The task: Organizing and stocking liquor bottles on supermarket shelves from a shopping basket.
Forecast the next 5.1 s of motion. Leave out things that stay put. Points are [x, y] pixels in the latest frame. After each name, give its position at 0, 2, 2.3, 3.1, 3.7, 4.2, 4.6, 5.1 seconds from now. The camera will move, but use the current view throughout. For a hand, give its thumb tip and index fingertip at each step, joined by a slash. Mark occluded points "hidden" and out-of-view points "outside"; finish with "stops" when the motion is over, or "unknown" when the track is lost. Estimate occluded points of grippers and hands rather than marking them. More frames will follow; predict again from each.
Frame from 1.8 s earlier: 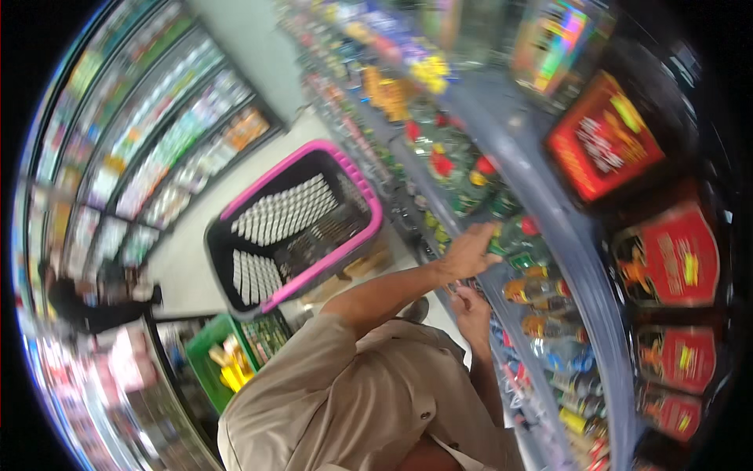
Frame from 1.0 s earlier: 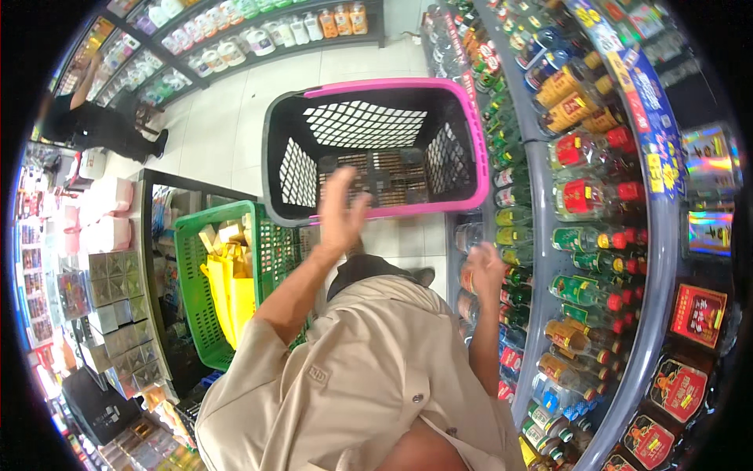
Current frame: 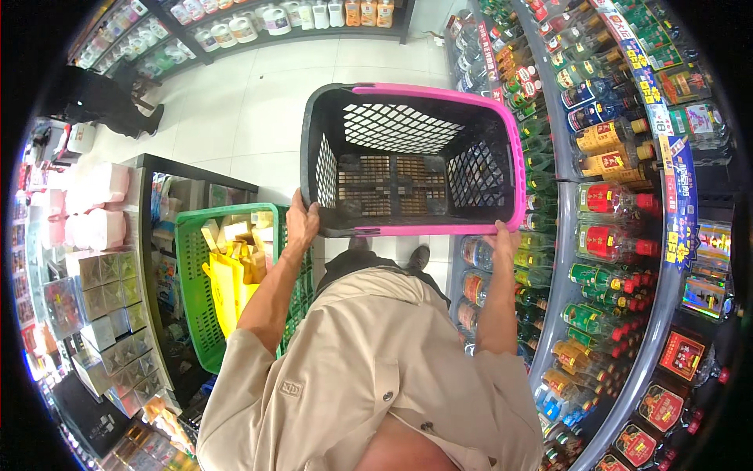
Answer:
left hand: [315, 205]/[302, 188] [310, 210]/[296, 193] [308, 211]/[294, 194] [311, 198]/[288, 184] [362, 162]/[349, 130] [537, 137]/[533, 96] [655, 130]/[646, 82] [686, 135]/[674, 93]
right hand: [495, 222]/[505, 223] [496, 226]/[504, 223] [495, 231]/[502, 228] [460, 251]/[460, 253] [485, 230]/[486, 219] [701, 168]/[704, 166] unknown

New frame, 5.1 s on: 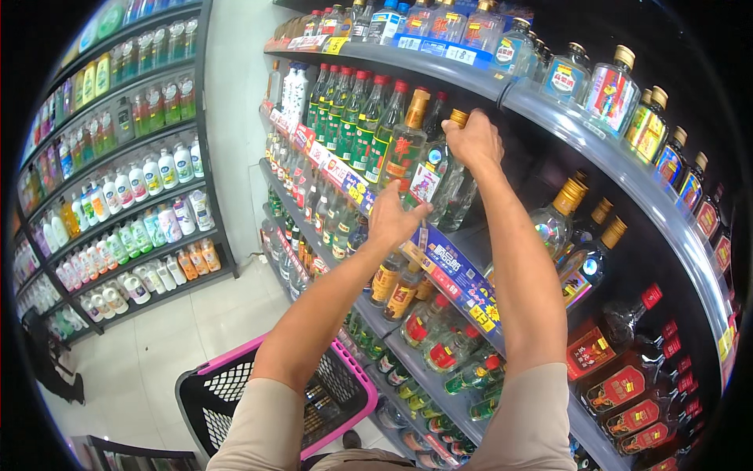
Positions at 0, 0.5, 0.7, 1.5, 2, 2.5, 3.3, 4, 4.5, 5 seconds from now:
clear gold-capped liquor bottle with white and green label: [435, 167] [435, 167] [435, 166] [432, 153] [387, 107] [218, 309] [245, 417] [263, 397] [256, 411] [250, 417]
left hand: [429, 208]/[400, 183] [437, 209]/[414, 183] [440, 212]/[411, 181] [439, 200]/[402, 156] [388, 175]/[335, 99] [238, 348]/[192, 293] [257, 438]/[229, 407] [264, 419]/[265, 420] [264, 422]/[263, 418] [254, 426]/[253, 422]
right hand: [446, 124]/[465, 125] [442, 126]/[464, 126] [444, 125]/[461, 129] [448, 112]/[466, 105] [423, 16]/[437, 5] [190, 322]/[196, 280] [239, 419]/[240, 399] [249, 394]/[251, 382] [249, 408]/[248, 398] [245, 414]/[243, 404]

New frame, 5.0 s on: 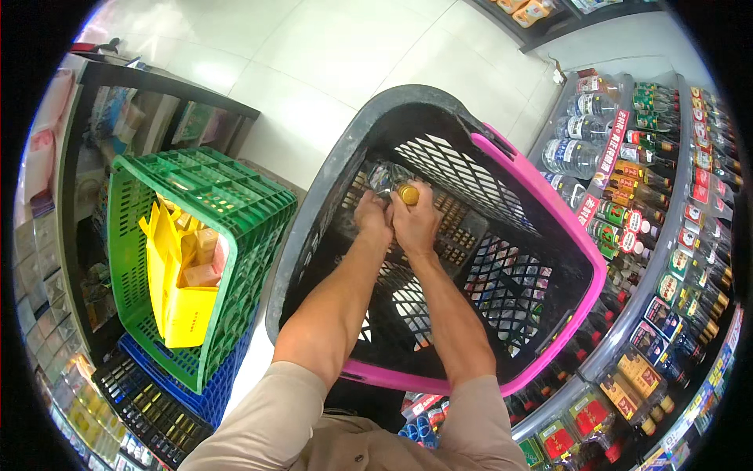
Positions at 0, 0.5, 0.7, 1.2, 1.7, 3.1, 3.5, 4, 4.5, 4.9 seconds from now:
left hand: [374, 193]/[377, 186] [369, 193]/[372, 183] [370, 192]/[370, 180] [371, 190]/[366, 181] [355, 191]/[360, 192] outside unknown
right hand: [396, 195]/[413, 184] [387, 189]/[404, 179] [385, 187]/[402, 177] [378, 186]/[398, 171] [401, 224]/[419, 217] unknown

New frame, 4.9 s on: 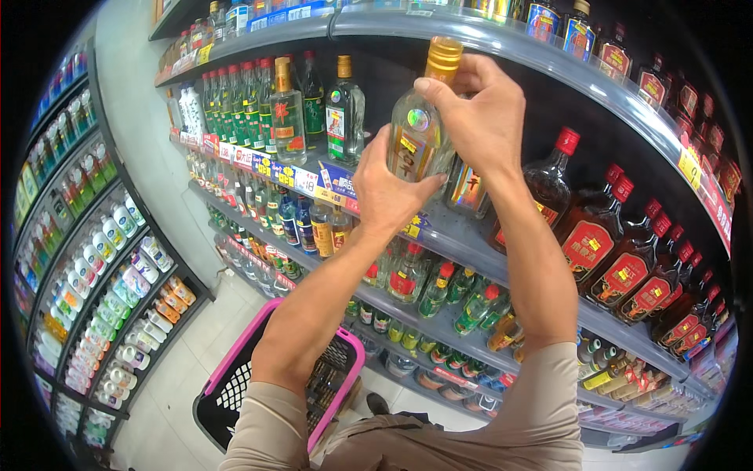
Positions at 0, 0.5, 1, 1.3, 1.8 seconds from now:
clear gold-capped liquor bottle with holographic label: [421, 125] [352, 114] [243, 341] [262, 392] [271, 424]
left hand: [438, 178]/[389, 128] [378, 184]/[299, 98] [271, 372]/[219, 333] [280, 408]/[242, 386] [287, 429]/[285, 426]
right hand: [426, 83]/[448, 68] [292, 27]/outside [230, 353]/[216, 323] [256, 393]/[242, 378] [263, 421]/[256, 410]

